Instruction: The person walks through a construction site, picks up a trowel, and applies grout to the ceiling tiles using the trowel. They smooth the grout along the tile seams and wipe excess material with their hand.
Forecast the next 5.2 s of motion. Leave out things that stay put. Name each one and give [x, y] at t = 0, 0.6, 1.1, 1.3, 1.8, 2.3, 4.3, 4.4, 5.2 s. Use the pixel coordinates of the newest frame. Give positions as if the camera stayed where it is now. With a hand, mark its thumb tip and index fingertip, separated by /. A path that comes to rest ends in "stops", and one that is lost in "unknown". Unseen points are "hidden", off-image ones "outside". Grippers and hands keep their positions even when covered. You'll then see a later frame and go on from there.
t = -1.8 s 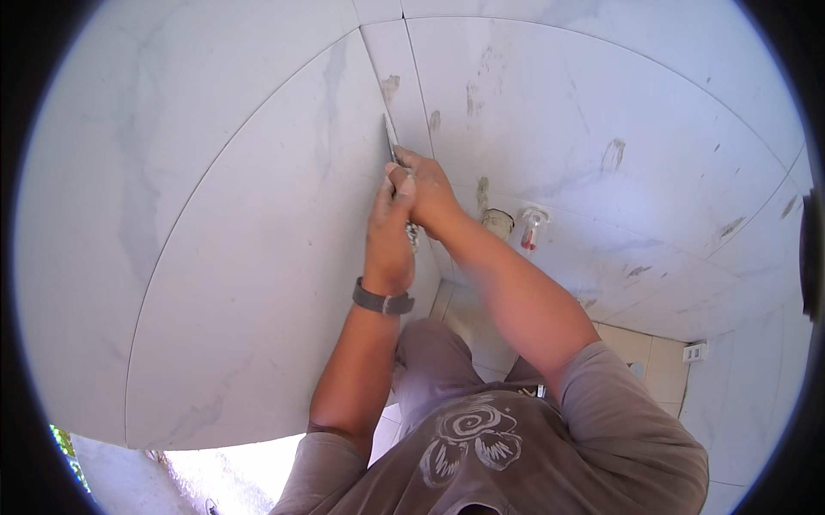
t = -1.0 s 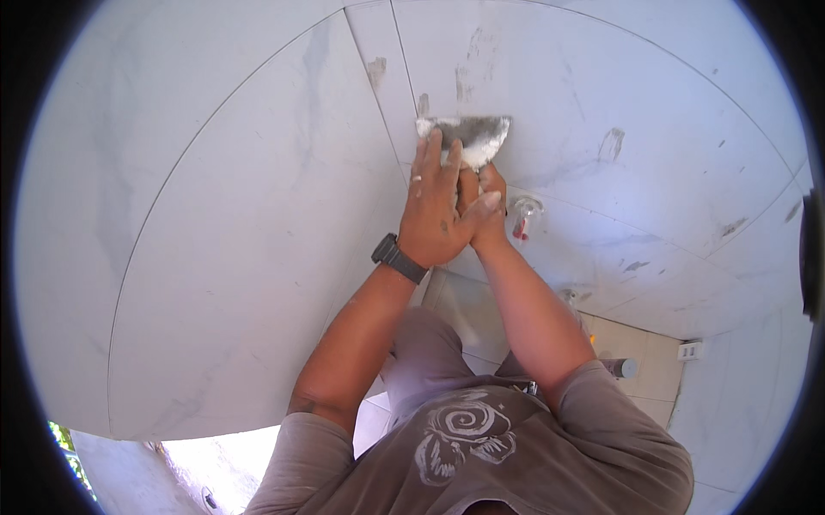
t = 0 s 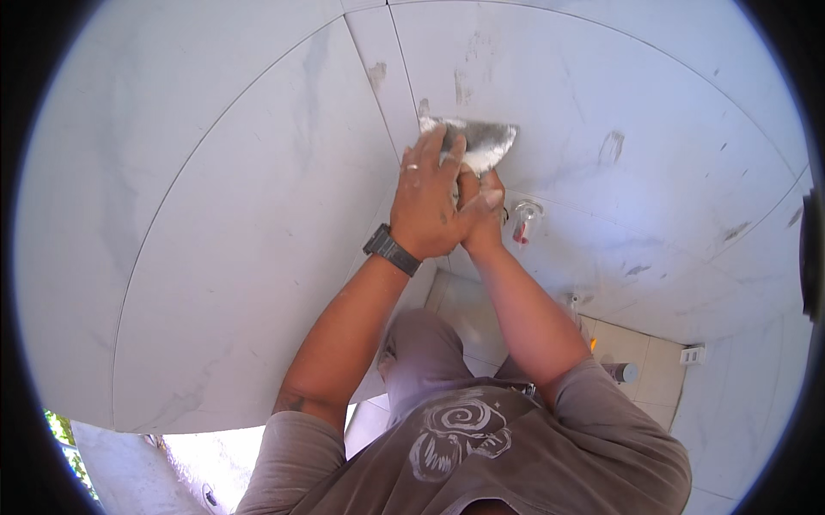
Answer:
wide metal putty knife: [473, 148] [474, 140] [467, 143] [468, 152] [472, 144] [468, 131] [520, 68] [522, 69] [524, 40]
left hand: [490, 195]/[456, 138] [492, 188]/[457, 128] [486, 195]/[452, 139] [486, 197]/[451, 142] [492, 194]/[457, 137] [488, 187]/[451, 125] [556, 144]/[500, 60] [558, 144]/[501, 59] [564, 105]/[498, 23]
right hand: [459, 163]/[454, 165] [463, 152]/[455, 152] [455, 165]/[447, 160] [457, 166]/[450, 159] [466, 160]/[461, 153] [458, 153]/[451, 147] [491, 104]/[488, 84] [494, 102]/[488, 82] [496, 63]/[492, 58]

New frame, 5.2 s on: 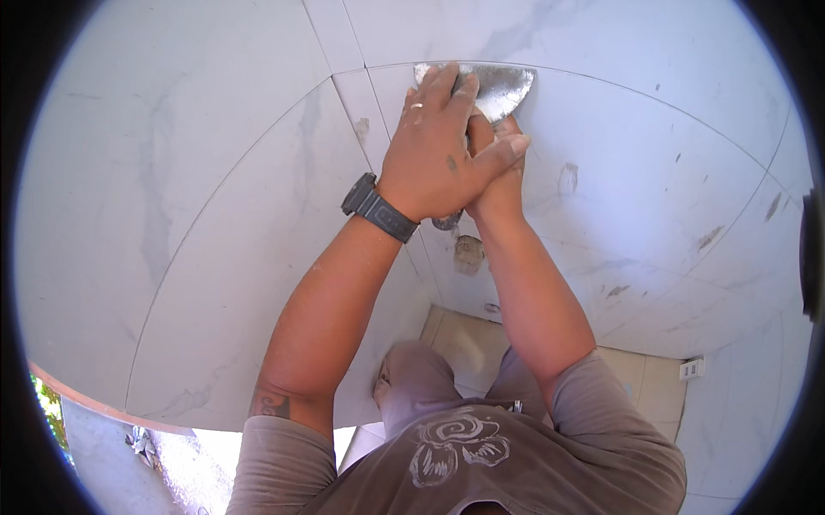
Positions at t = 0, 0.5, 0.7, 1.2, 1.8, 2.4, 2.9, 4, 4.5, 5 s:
wide metal putty knife: [485, 98] [481, 142] [474, 159] [462, 148] [466, 165] [458, 178] [491, 193] [613, 231] [587, 214] [594, 213]
left hand: [516, 153]/[463, 85] [505, 193]/[463, 124] [493, 210]/[454, 145] [484, 206]/[443, 139] [487, 216]/[449, 154] [484, 217]/[443, 158] [507, 248]/[480, 185] [607, 294]/[595, 232] [597, 279]/[578, 213] [594, 283]/[574, 218]
right hand: [462, 121]/[461, 115] [466, 156]/[463, 155] [460, 170]/[452, 166] [451, 169]/[444, 168] [455, 176]/[451, 170] [450, 182]/[445, 179] [488, 211]/[483, 200] [611, 247]/[611, 228] [595, 233]/[597, 222] [593, 228]/[589, 204]

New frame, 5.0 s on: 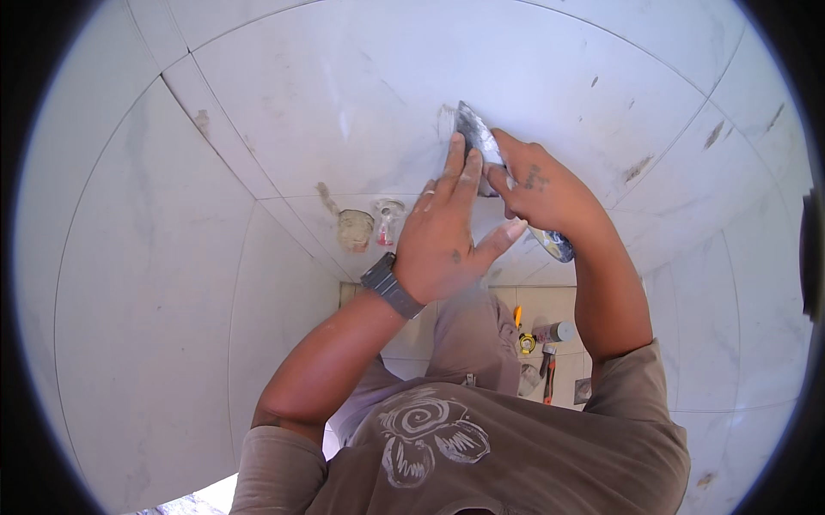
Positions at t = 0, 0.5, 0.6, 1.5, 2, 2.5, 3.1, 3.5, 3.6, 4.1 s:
wide metal putty knife: [482, 151] [513, 215] [517, 232] [495, 269] [484, 276] [595, 114] outside outside outside outside
left hand: [494, 229]/[459, 159] [492, 198]/[478, 124] [486, 200]/[477, 127] [374, 101]/[314, 47] [442, 66]/outside [451, 89]/[410, 21] [449, 84]/[402, 28] [431, 104]/[389, 51] [429, 102]/[387, 48] [472, 111]/[418, 49]
right hand: [482, 167]/[475, 141] [517, 225]/[510, 208] [527, 240]/[519, 224] [504, 269]/[494, 262] [495, 276]/[485, 272] [586, 125]/[574, 126] outside outside outside outside

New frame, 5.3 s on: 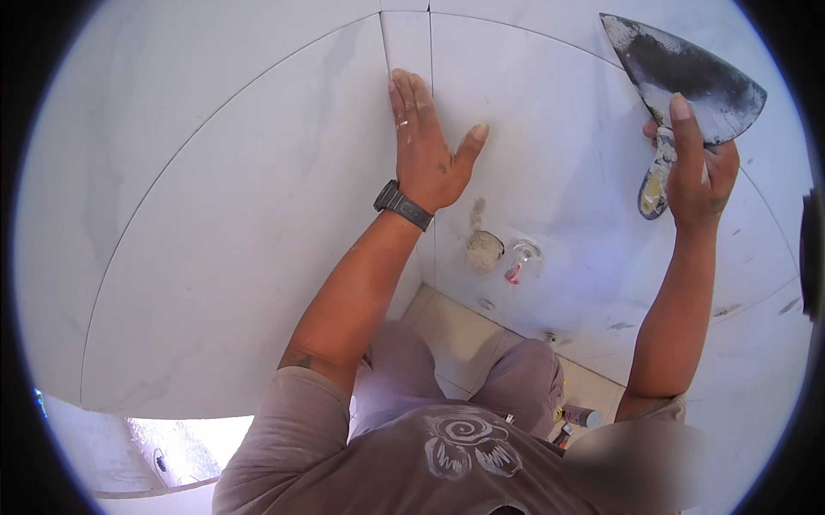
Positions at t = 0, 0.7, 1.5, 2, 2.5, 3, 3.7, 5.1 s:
wide metal putty knife: [681, 95] [681, 91] [451, 102] [437, 109] [443, 113] [424, 108] [427, 117] [417, 114]
left hand: [475, 137]/[415, 86] [471, 141]/[411, 81] [460, 168]/[431, 107] [447, 162]/[426, 110] [446, 160]/[431, 117] [437, 158]/[418, 114] [436, 164]/[424, 129] [429, 161]/[417, 128]
right hand: [670, 97]/[658, 112] [675, 93]/[661, 102] [444, 110]/[455, 113] [433, 122]/[447, 111] [430, 122]/[450, 114] [423, 124]/[444, 123] [421, 128]/[440, 128] [423, 133]/[437, 128]

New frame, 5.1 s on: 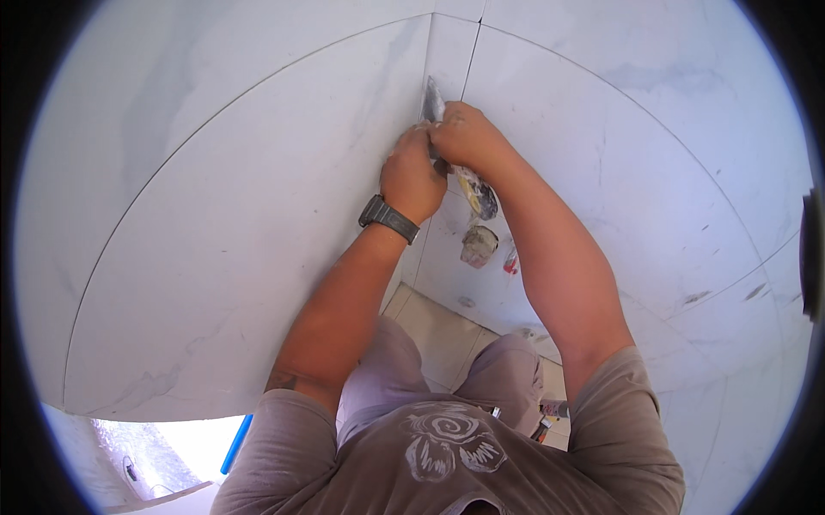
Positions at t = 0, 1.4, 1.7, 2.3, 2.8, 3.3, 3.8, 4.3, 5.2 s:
wide metal putty knife: [434, 116] [505, 190] [513, 190] [503, 184] [487, 192] [475, 204] [488, 207] [489, 208] [517, 200]
left hand: [442, 160]/[436, 129] [495, 254]/[490, 214] [510, 259]/[507, 215] [522, 244]/[496, 199] [518, 253]/[497, 210] [509, 259]/[491, 219] [515, 262]/[488, 222] [507, 260]/[490, 224] [515, 262]/[501, 211]
right hand: [438, 134]/[447, 132] [503, 196]/[512, 194] [510, 197]/[519, 193] [514, 201]/[509, 180] [499, 210]/[499, 200] [494, 228]/[489, 210] [498, 232]/[493, 208] [498, 233]/[497, 210] [528, 231]/[523, 206]

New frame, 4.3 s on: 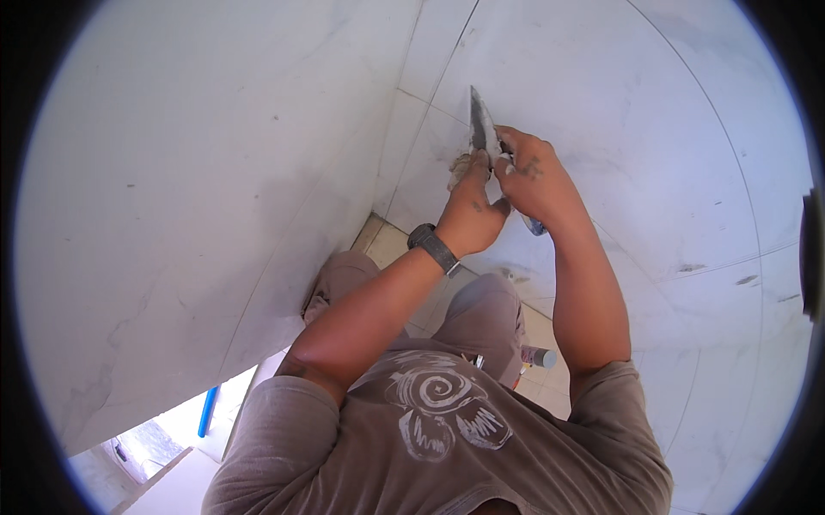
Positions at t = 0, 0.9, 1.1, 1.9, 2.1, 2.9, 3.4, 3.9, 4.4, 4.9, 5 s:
wide metal putty knife: [485, 134] [525, 129] [524, 121] [486, 67] [489, 64] [515, 79] [580, 182] [489, 225] [502, 235] [423, 193] [414, 189]
left hand: [501, 196]/[482, 154] [515, 201]/[502, 139] [515, 195]/[503, 132] [490, 150]/[473, 81] [496, 153]/[478, 85] [497, 154]/[494, 87] [473, 216]/[461, 165] [423, 256]/[411, 223] [430, 270]/[420, 239] [419, 276]/[408, 248] [406, 281]/[395, 250]
right hand: [497, 164]/[495, 137] [539, 167]/[531, 136] [539, 155]/[532, 126] [508, 99]/[499, 75] [513, 95]/[502, 78] [531, 107]/[525, 95] [588, 213]/[583, 203] [499, 241]/[500, 232] [499, 247]/[500, 244] [427, 212]/[429, 205] [415, 205]/[416, 199]

